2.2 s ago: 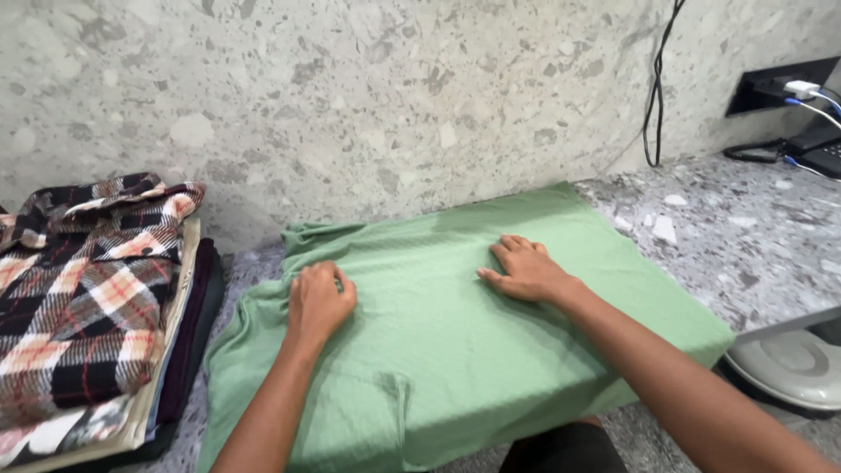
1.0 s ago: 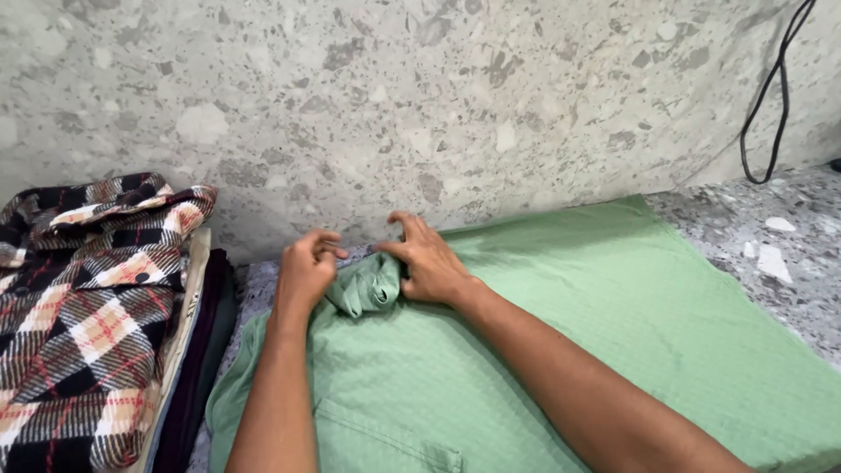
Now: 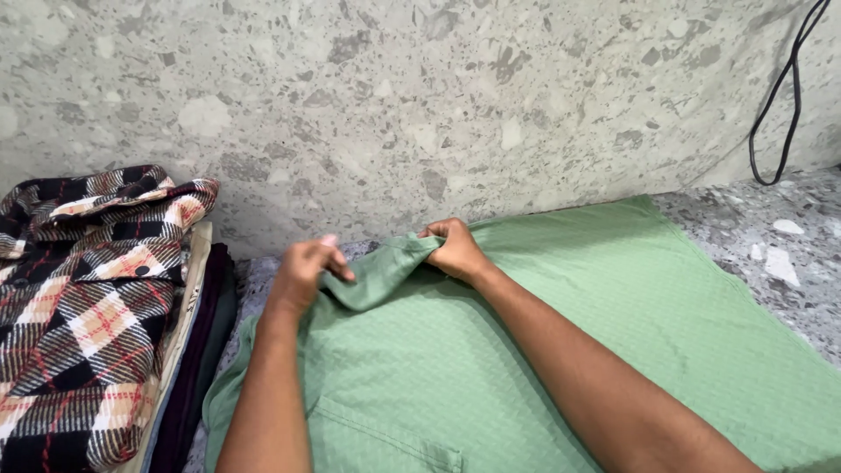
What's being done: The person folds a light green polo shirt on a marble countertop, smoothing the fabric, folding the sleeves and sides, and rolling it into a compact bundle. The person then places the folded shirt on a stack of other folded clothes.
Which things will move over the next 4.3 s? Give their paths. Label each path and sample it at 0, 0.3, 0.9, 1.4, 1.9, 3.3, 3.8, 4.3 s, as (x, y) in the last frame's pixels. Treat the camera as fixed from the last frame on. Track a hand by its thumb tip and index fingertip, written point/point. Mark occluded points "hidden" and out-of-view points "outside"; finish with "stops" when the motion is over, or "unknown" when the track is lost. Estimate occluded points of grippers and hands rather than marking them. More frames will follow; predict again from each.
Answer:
left hand: (332, 241)/(342, 261) (371, 278)/(372, 264) (333, 261)/(347, 268) (341, 258)/(313, 303) (317, 271)/(312, 279) (397, 284)/(387, 325) (377, 269)/(376, 251) (376, 263)/(371, 251)
right hand: (414, 247)/(426, 250) (425, 250)/(423, 241) (435, 245)/(447, 242) (422, 243)/(458, 257) (420, 286)/(417, 273) (426, 299)/(407, 267) (467, 207)/(470, 205) (583, 237)/(604, 213)

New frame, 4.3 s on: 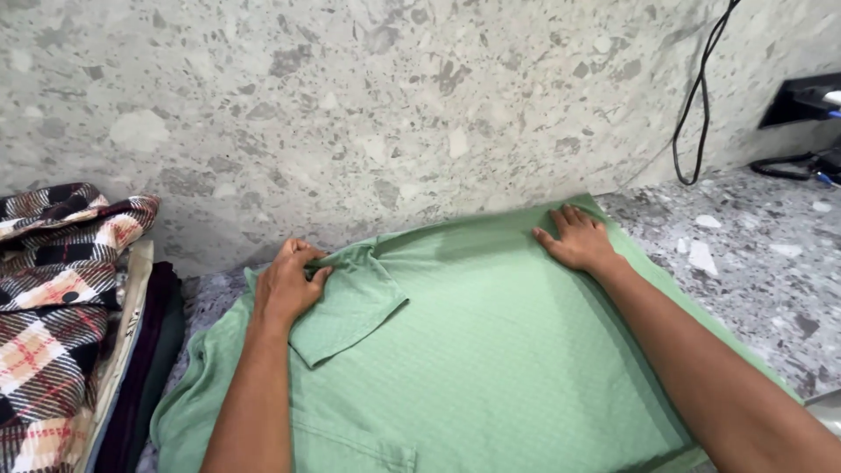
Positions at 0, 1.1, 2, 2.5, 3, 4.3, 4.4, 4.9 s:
light green polo shirt: (467, 357) (462, 354) (454, 374) (458, 386) (459, 381) (452, 374) stops
left hand: (329, 271)/(323, 258) (318, 263)/(307, 253) (293, 282)/(292, 270) (278, 320)/(277, 308) (265, 325)/(266, 303) (251, 303)/(235, 293) (239, 300)/(233, 291) (225, 268)/(225, 283)
right hand: (535, 233)/(554, 208) (554, 215)/(552, 205) (603, 224)/(598, 216) (621, 245)/(613, 243) (632, 258)/(620, 246) (564, 252)/(596, 225) stops

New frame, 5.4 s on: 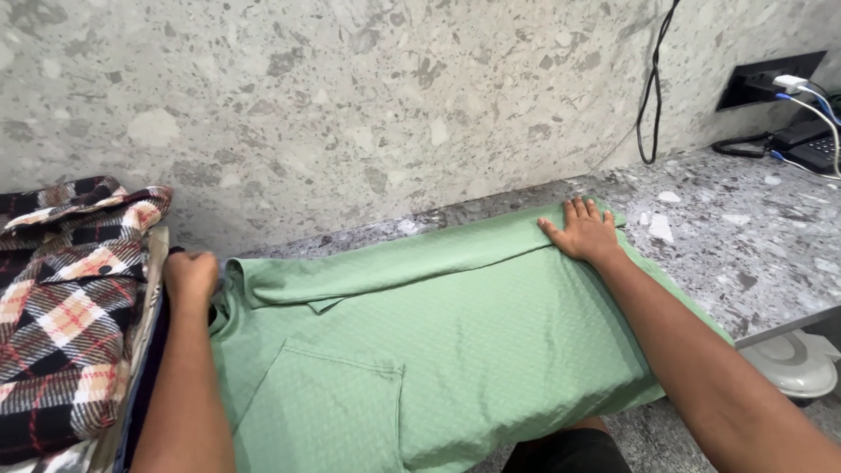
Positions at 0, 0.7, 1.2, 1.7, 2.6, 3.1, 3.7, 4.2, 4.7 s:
light green polo shirt: (444, 335) (446, 334) (440, 331) (432, 314) (434, 299) (431, 292) (436, 287) (431, 283) (424, 276)
left hand: (209, 258)/(208, 263) (258, 263)/(239, 264) (356, 277)/(316, 260) (341, 259)/(299, 255) (391, 382)/(371, 370) (379, 348)/(359, 356) (340, 359)/(322, 362) (323, 352)/(295, 352) (269, 343)/(260, 343)
right hand: (539, 221)/(570, 198) (539, 220)/(569, 197) (532, 234)/(560, 208) (523, 223)/(548, 197) (493, 290)/(490, 277) (410, 396)/(401, 351) (474, 361)/(471, 350) (549, 320)/(546, 313) (605, 258)/(600, 252)

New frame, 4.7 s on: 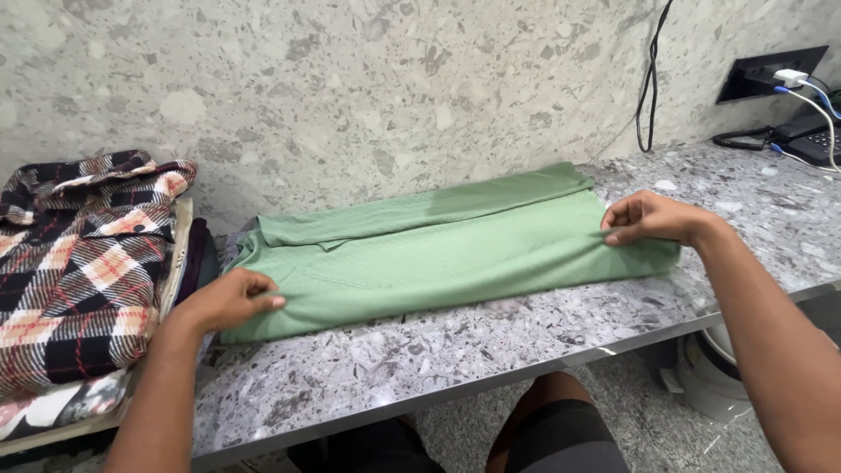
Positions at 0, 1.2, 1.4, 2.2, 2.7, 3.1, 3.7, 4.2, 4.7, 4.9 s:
light green polo shirt: (434, 258) (434, 247) (432, 246) (435, 245) (433, 245) (460, 253) (466, 261) stops
left hand: (284, 314)/(276, 315) (265, 259)/(249, 265) (279, 273)/(258, 273) (361, 265)/(340, 234) (415, 259)/(395, 230) (436, 266)/(416, 237) (372, 245)/(358, 224) (370, 245)/(355, 224) (368, 244)/(350, 227) (381, 235)/(379, 230)
right hand: (611, 245)/(606, 240) (600, 198)/(602, 204) (596, 205)/(618, 202) (557, 221)/(578, 198) (500, 231)/(510, 204) (541, 237)/(549, 210) (398, 237)/(410, 208) (548, 204)/(566, 183) (586, 193)/(603, 183) (629, 182)/(639, 187)

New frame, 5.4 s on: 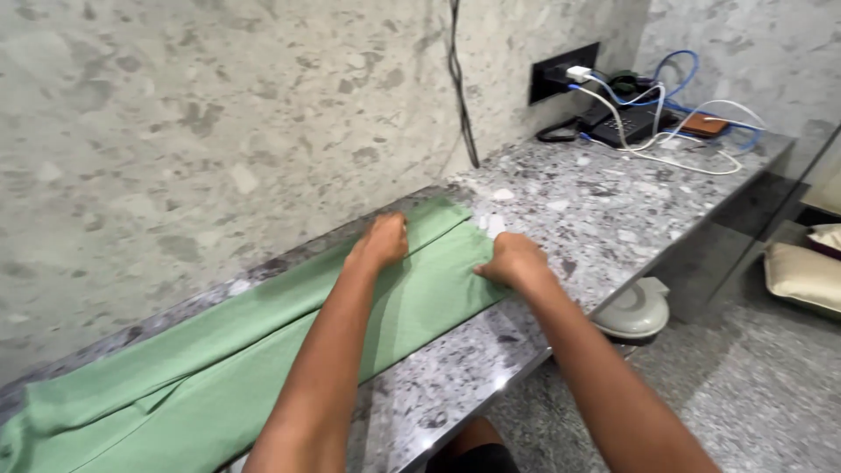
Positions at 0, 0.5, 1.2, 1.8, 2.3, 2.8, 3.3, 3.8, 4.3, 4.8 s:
light green polo shirt: (263, 361) (277, 345) (233, 361) (235, 362) (224, 371) (208, 387) (287, 333) stops
left hand: (402, 230)/(403, 223) (436, 228)/(429, 208) (369, 215)/(391, 194) (328, 268)/(353, 251) (224, 268)/(251, 246) (99, 370)/(112, 343) (140, 340)/(151, 318) (311, 285)/(293, 266) (247, 292)/(213, 263) (251, 296)/(220, 283)
right hand: (475, 274)/(503, 262) (485, 284)/(507, 274) (418, 247)/(424, 233) (369, 310)/(375, 303) (260, 317)/(272, 307) (81, 462)/(111, 447) (239, 311)/(251, 296) (329, 273)/(338, 242) (319, 265)/(334, 240) (319, 271)/(342, 237)

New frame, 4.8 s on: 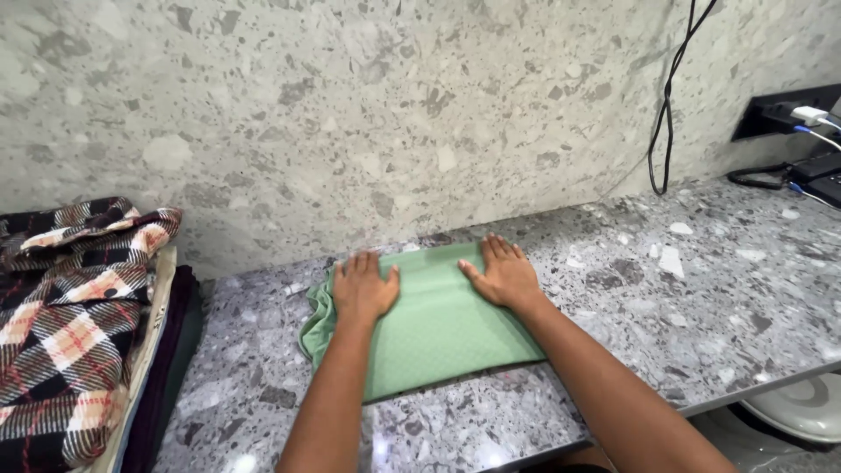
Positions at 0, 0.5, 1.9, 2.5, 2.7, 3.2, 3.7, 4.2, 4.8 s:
light green polo shirt: (426, 318) (426, 318) (426, 318) (432, 307) (453, 300) (444, 276) (465, 323) (469, 339) (457, 320)
left hand: (395, 269)/(370, 249) (421, 301)/(399, 271) (280, 284)/(278, 281) (283, 296)/(285, 287) (290, 298)/(293, 279) (328, 294)/(352, 269) (336, 243)/(371, 257) (355, 266)/(346, 253) (414, 324)/(394, 320)
right hand: (461, 264)/(486, 237) (460, 263)/(487, 236) (360, 420)/(352, 329) (379, 345)/(368, 326) (405, 300)/(391, 284) (440, 225)/(430, 218) (481, 220)/(473, 222) (485, 261)/(482, 253) (456, 294)/(484, 263)

